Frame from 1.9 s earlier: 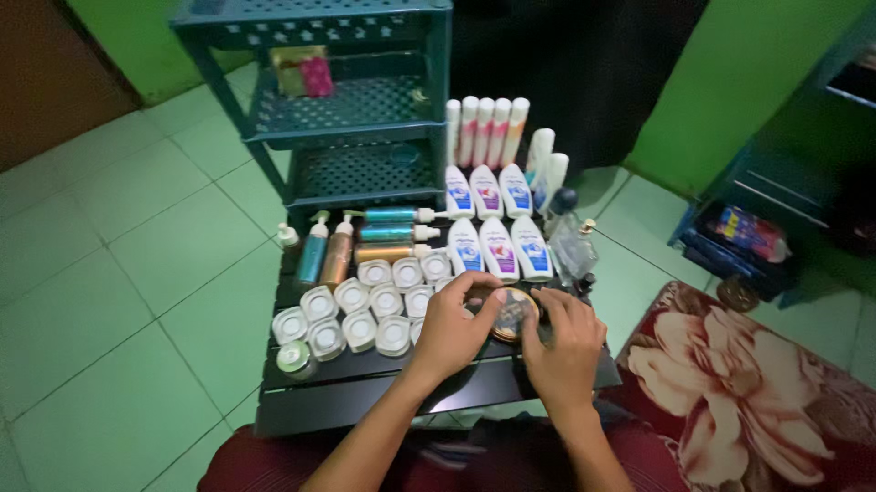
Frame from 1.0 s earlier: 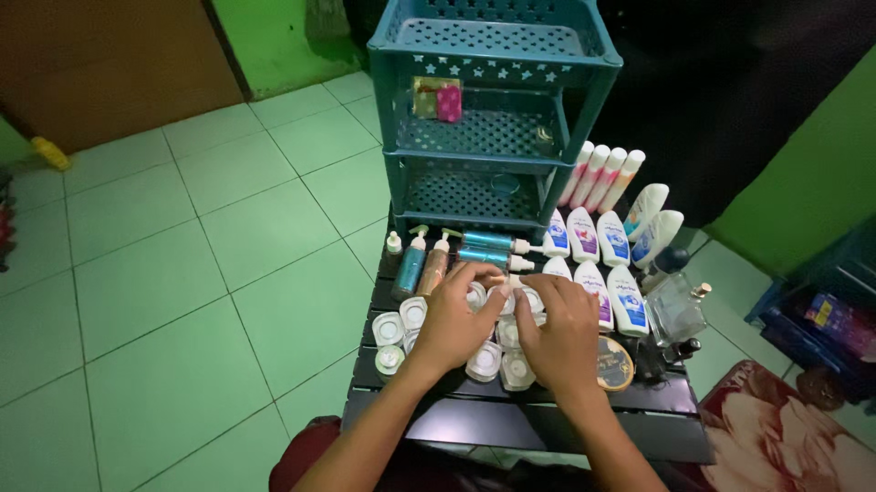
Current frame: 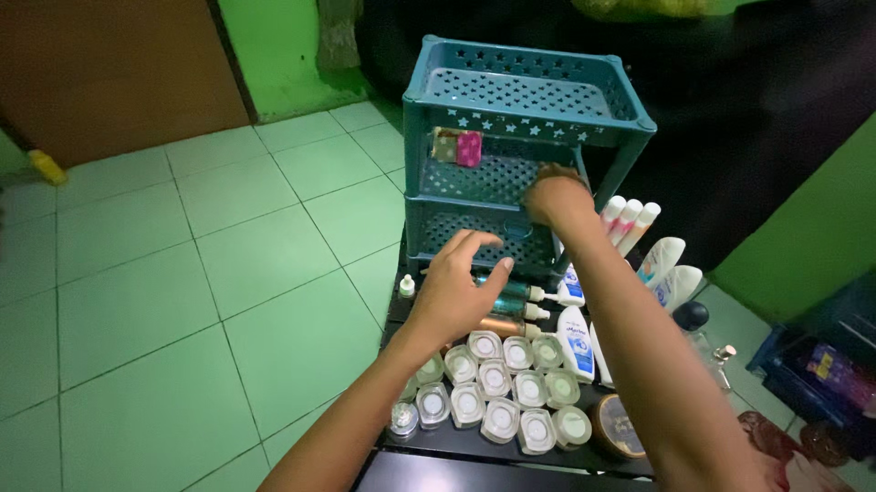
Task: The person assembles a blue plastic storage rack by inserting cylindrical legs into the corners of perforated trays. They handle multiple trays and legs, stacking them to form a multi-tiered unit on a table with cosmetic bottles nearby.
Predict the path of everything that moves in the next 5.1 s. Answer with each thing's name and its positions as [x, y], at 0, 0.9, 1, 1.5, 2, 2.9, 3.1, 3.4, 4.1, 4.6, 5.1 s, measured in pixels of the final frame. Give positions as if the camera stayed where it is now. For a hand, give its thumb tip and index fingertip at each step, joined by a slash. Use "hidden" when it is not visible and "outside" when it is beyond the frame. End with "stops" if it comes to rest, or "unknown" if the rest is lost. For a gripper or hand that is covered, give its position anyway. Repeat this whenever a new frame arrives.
small clear plastic container: [550, 184] [522, 171] [512, 227] [557, 352] [611, 388] [629, 424] [624, 427] [640, 427] stops
left hand: [507, 262]/[496, 241] [465, 268]/[469, 261] [450, 272]/[466, 262] [541, 354]/[541, 338] [589, 378]/[591, 366] [614, 409]/[610, 401] [614, 410]/[609, 403] [581, 392]/[573, 371] [456, 240]/[440, 212] [474, 197]/[461, 171] [470, 205]/[456, 179]
right hand: [537, 195]/[542, 182] [522, 193]/[527, 172] [518, 248]/[528, 211] [566, 371]/[584, 329] [623, 408]/[634, 368] [629, 447]/[640, 423] [629, 447]/[638, 428] [611, 421]/[622, 394] [489, 202]/[496, 185] [475, 160]/[489, 149] [457, 166]/[472, 156]

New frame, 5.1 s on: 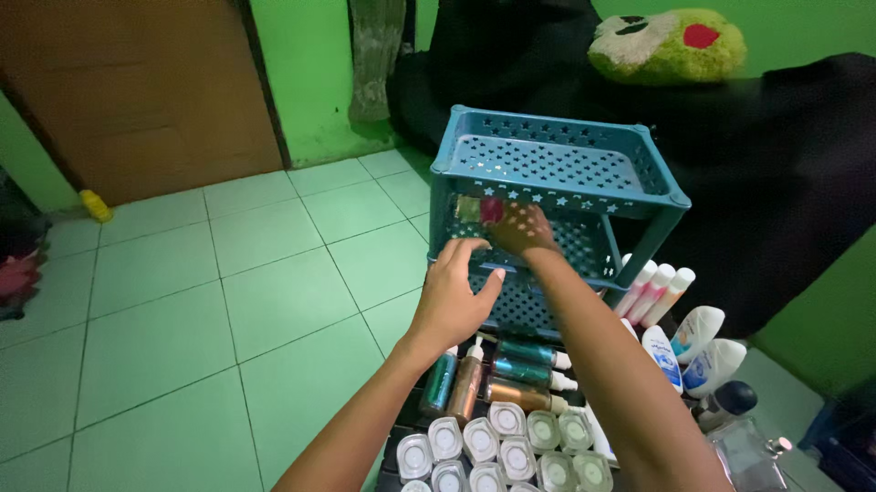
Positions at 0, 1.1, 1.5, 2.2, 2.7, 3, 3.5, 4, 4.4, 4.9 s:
pink fine-tooth comb: [483, 210] [650, 438] outside outside outside outside stops
left hand: [498, 273]/[485, 245] [610, 436]/[593, 414] outside/[661, 486] outside outside outside outside/[656, 489] [567, 434]/[554, 388] [467, 290]/[423, 241] [466, 270]/[425, 220]
right hand: [485, 224]/[500, 214] [665, 440]/[664, 418] outside/[741, 491] outside outside outside outside [572, 428]/[572, 404] [520, 258]/[526, 243] [505, 216]/[516, 212]

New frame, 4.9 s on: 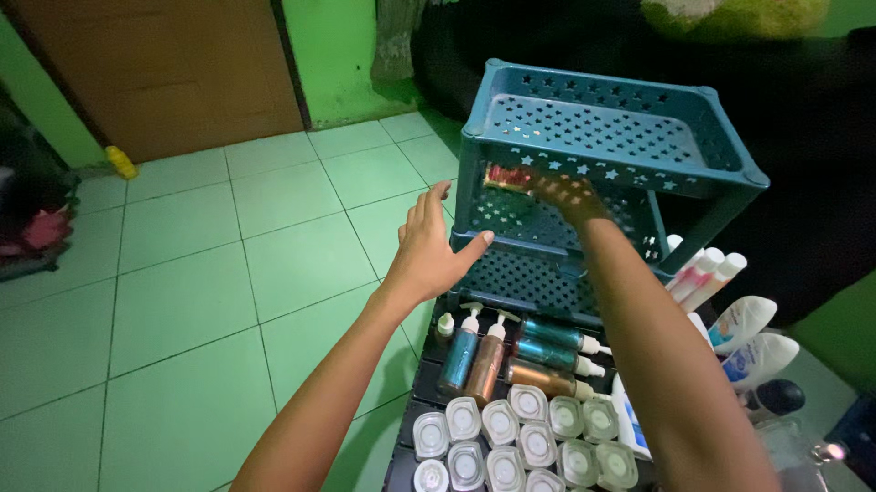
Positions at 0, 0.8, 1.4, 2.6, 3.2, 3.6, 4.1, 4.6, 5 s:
yellow and red packet: [508, 178] [527, 190] [586, 294] [721, 464] [701, 459] [701, 455] [723, 477] [733, 483] [733, 483]
left hand: [486, 241]/[444, 183] [492, 264]/[440, 222] [560, 316]/[550, 309] [699, 479]/[695, 466] [675, 466]/[678, 455] [690, 478]/[690, 439] outside/[674, 444] outside/[539, 439] [474, 476]/[454, 422]
right hand: [528, 182]/[540, 178] [557, 200]/[561, 187] [637, 286]/[624, 296] [783, 484]/[769, 483] [767, 485]/[755, 477] outside/[764, 469] outside outside/[627, 473] [516, 473]/[528, 440]

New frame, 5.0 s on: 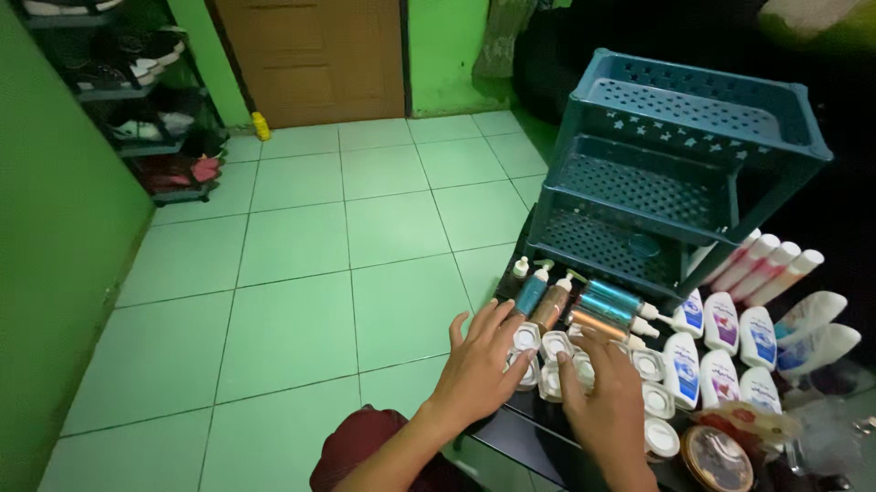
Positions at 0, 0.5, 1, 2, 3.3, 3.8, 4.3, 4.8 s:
left hand: [529, 354]/[519, 317] [550, 348]/[538, 306] [582, 316]/[569, 266] [802, 52]/outside outside/[767, 1] outside outside outside/[843, 160]
right hand: [562, 359]/[575, 339] [582, 358]/[595, 338] [610, 361]/[631, 332] [846, 80]/[852, 24] outside outside outside outside

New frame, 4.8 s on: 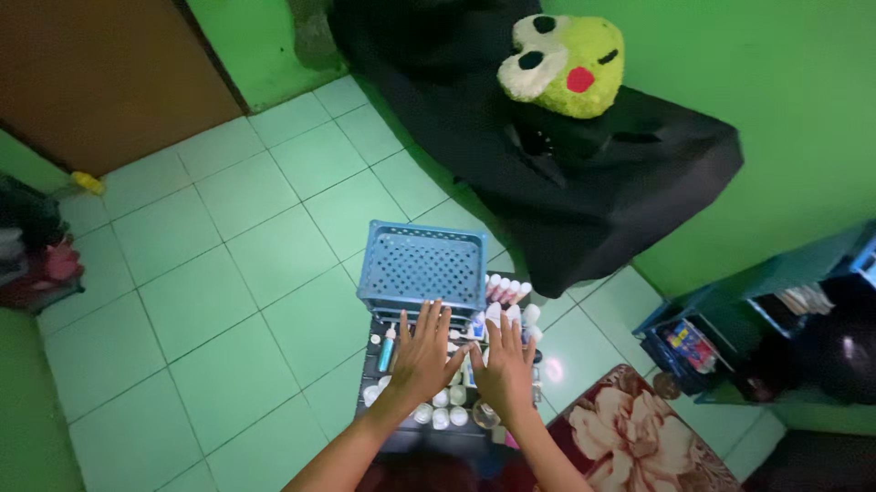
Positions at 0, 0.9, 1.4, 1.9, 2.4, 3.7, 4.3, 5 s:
left hand: [467, 348]/[443, 309] [399, 363]/[365, 337] [397, 383]/[369, 350] [410, 382]/[384, 351] [394, 343]/[360, 314] [483, 310]/[468, 299] [485, 316]/[473, 304] [479, 311]/[468, 303]
right hand: [473, 348]/[492, 319] [446, 388]/[484, 349] [438, 395]/[463, 365] [423, 391]/[445, 364] [424, 383]/[444, 357] [469, 275]/[471, 276] [477, 270]/[477, 269] [474, 278]/[475, 275]

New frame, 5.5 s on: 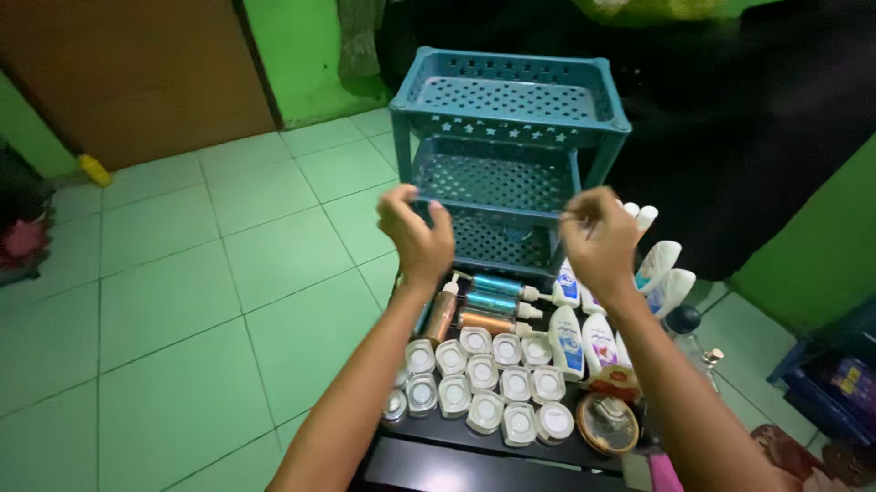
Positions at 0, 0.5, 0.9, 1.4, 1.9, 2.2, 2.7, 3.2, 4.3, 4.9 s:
blue perforated rack tray with legs: [511, 96] [511, 96] [509, 99] [509, 102] [514, 106] [507, 103] [501, 105] [500, 98] [506, 127] [559, 236]
left hand: [436, 205]/[412, 187] [407, 166]/[408, 162] [410, 145]/[409, 139] [410, 140]/[413, 136] [413, 159]/[406, 149] [459, 194]/[446, 174] [514, 146]/[510, 157] [500, 103]/[510, 120] [430, 160]/[468, 135] [491, 285]/[492, 253]
right hand: [568, 213]/[574, 211] [452, 215]/[455, 201] [447, 217]/[451, 211] [448, 218]/[451, 207] [602, 202]/[599, 215] [643, 168]/[634, 174] [574, 144]/[568, 136] [569, 148]/[565, 130] [647, 192]/[675, 170] [645, 327]/[634, 289]

